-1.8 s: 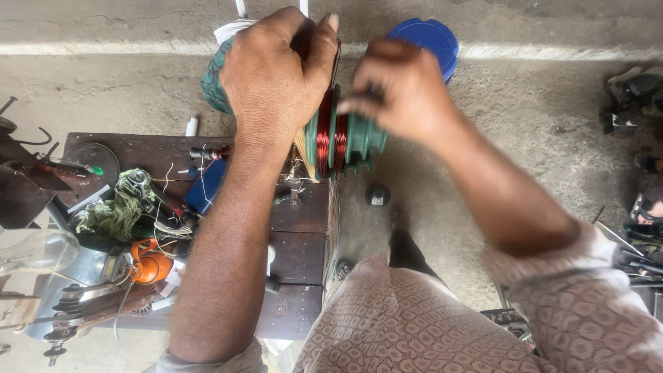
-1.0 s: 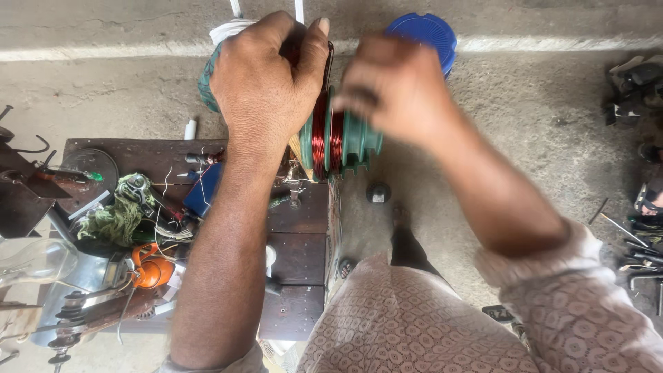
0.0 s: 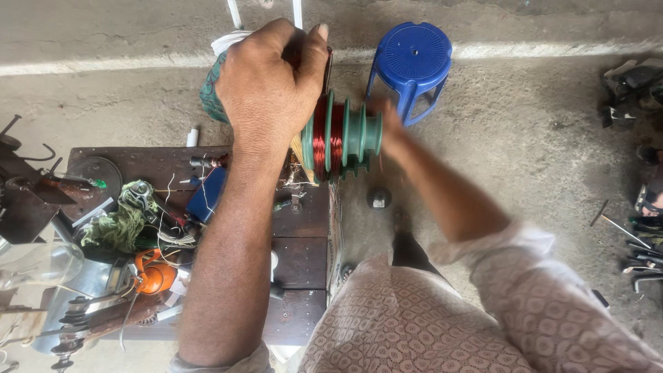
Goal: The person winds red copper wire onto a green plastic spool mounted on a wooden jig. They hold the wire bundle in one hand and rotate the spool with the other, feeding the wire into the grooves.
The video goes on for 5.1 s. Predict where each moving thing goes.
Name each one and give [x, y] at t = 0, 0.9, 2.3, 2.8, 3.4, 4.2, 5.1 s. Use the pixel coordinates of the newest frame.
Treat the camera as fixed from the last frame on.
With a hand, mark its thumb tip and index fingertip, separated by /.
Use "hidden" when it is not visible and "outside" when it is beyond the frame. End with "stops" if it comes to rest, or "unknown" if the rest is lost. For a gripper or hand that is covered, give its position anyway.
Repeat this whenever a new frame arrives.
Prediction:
right hand: [356, 111]/[351, 119] [349, 154]/[347, 164] [344, 113]/[353, 102] [359, 136]/[369, 138] [334, 233]/[345, 227] [340, 224]/[351, 221] [354, 155]/[371, 156]

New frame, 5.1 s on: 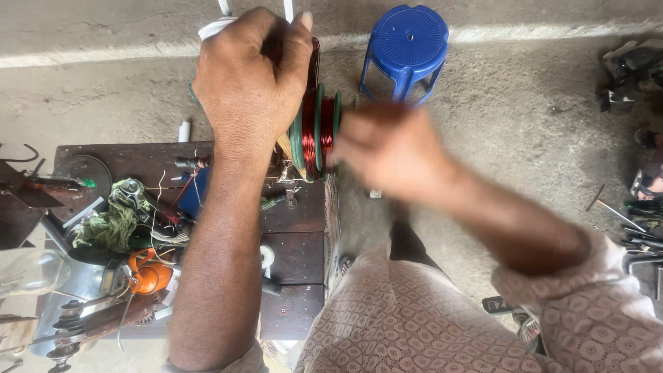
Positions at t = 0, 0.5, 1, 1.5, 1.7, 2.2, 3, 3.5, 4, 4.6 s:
red copper wire: [326, 140] [335, 136] [330, 141] [330, 140] [330, 139] [336, 139] [317, 147] [321, 146] [327, 122] [329, 137]
left hand: [304, 17]/[288, 46] [306, 18]/[291, 32] [307, 22]/[289, 49] [308, 19]/[293, 39] [309, 19]/[291, 44] [315, 20]/[296, 46] [303, 26]/[289, 51] [303, 24]/[291, 50] [299, 19]/[288, 46] [305, 24]/[293, 39]
right hand: [345, 149]/[363, 149] [340, 185]/[346, 184] [341, 73]/[353, 70] [343, 205]/[355, 205] [348, 61]/[373, 60] [333, 231]/[343, 232] [326, 165]/[326, 159] [343, 236]/[345, 229] [346, 143]/[351, 144] [346, 169]/[353, 179]

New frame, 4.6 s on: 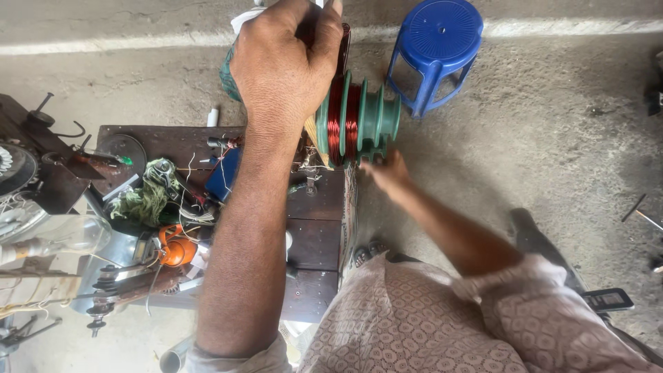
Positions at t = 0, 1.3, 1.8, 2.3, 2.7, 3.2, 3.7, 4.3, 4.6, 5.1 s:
red copper wire: [351, 126] [346, 130] [344, 128] [341, 128] [344, 129] [333, 129] [341, 125] [345, 127] [338, 126] [343, 124]
left hand: [333, 6]/[320, 23] [321, 7]/[312, 26] [323, 14]/[311, 23] [314, 11]/[312, 20] [317, 8]/[311, 26] [314, 9]/[311, 21] [314, 9]/[312, 23] [318, 14]/[308, 28] [321, 20]/[304, 30] [317, 21]/[299, 33]
right hand: [366, 159]/[373, 169] [360, 116]/[364, 104] [350, 188]/[353, 189] [367, 54]/[374, 60] [334, 221]/[341, 221] [363, 118]/[371, 127] [357, 95]/[373, 87] [344, 204]/[353, 199] [369, 80]/[374, 80] [345, 167]/[364, 152]

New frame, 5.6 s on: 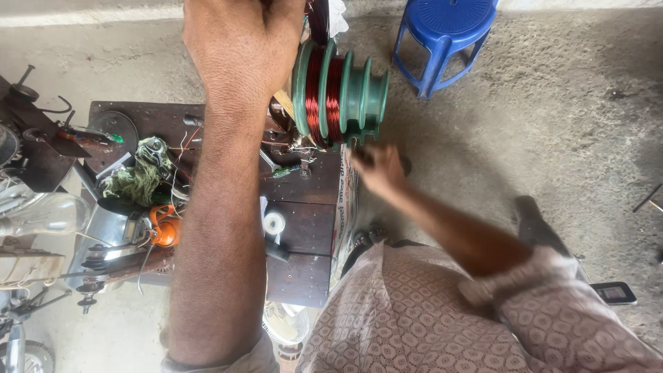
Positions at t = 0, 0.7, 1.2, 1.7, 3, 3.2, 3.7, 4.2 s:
red copper wire: [333, 104] [329, 102] [331, 103] [332, 103] [333, 105] [336, 109] [337, 107] [350, 103]
right hand: [346, 156]/[362, 151] [351, 145]/[363, 139] [341, 30]/[366, 28] [322, 205]/[334, 204] [357, 22]/[368, 16] [357, 119]/[364, 123] [349, 86]/[364, 71] [351, 151]/[357, 160]

